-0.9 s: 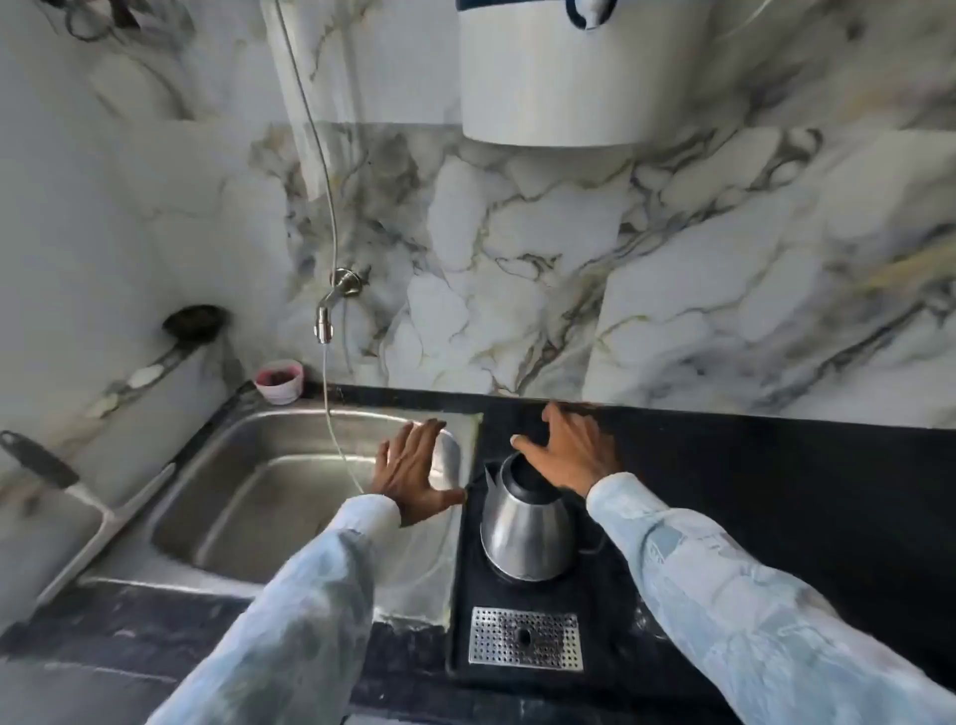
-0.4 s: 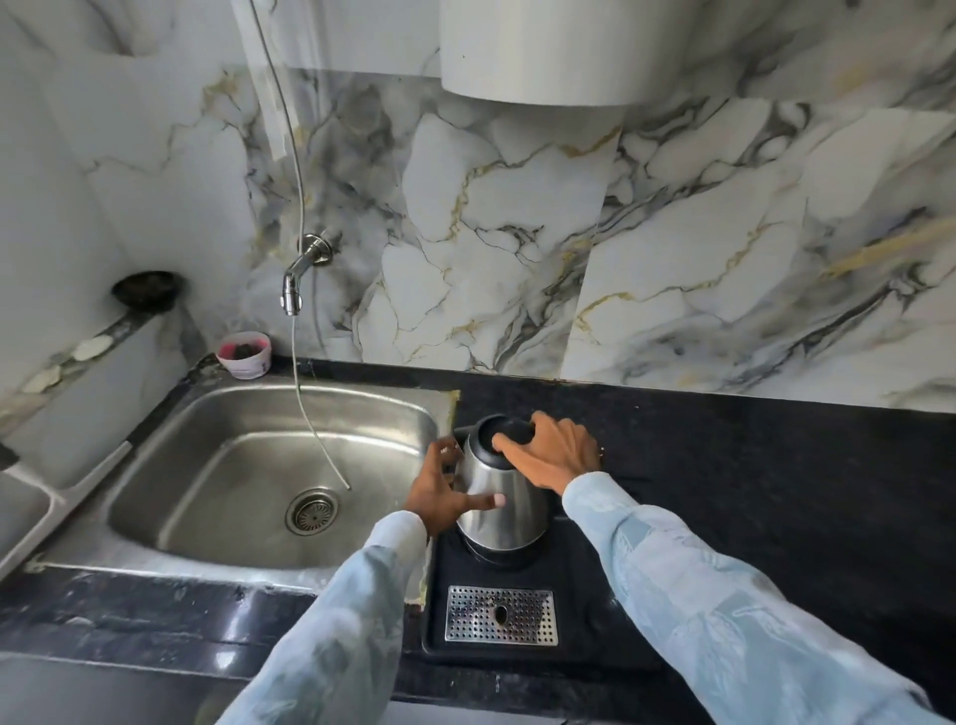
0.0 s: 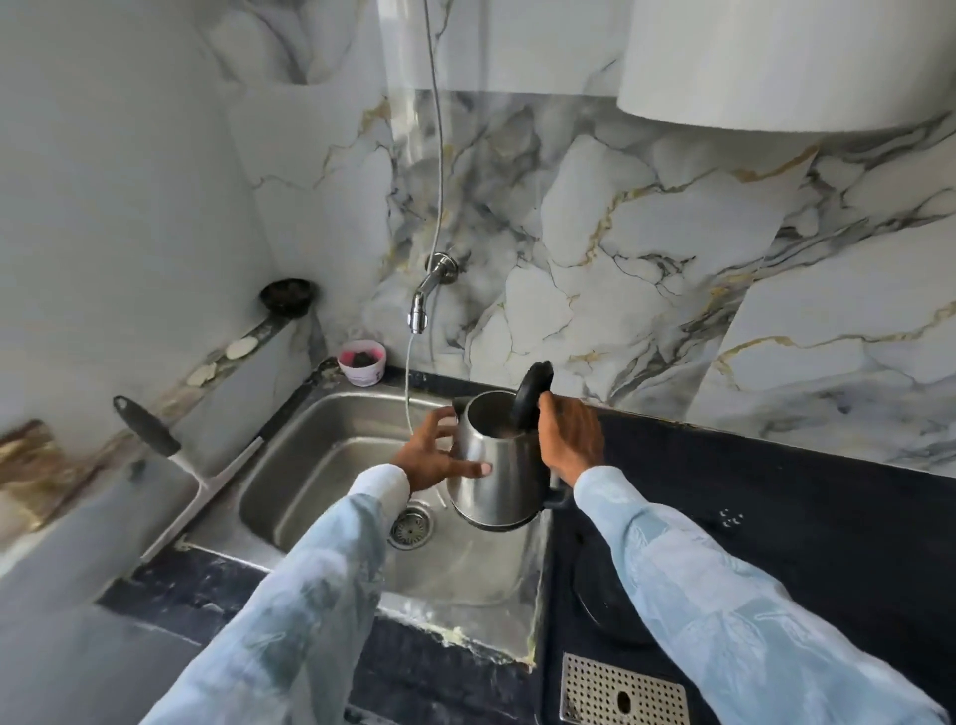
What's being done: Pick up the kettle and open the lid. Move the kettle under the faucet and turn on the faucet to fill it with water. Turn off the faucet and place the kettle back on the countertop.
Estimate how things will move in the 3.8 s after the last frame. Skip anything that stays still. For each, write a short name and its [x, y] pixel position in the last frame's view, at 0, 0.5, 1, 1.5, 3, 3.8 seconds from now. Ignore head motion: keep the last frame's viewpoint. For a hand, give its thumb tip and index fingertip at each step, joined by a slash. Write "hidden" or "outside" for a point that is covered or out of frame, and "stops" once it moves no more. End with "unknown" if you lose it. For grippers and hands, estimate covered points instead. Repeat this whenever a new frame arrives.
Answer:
stainless steel kettle with black lid and handle: [499, 465] [411, 394] [398, 375] [408, 377] [450, 416] [651, 589]
left hand: [484, 474]/[459, 418] [422, 324]/[405, 332] [420, 322]/[414, 329] [405, 398]/[386, 370] [441, 381]/[443, 379] [626, 528]/[614, 523]
right hand: [546, 392]/[541, 429] [453, 346]/[450, 377] [447, 340]/[443, 366] [453, 337]/[442, 365] [492, 361]/[491, 396] [705, 524]/[696, 543]

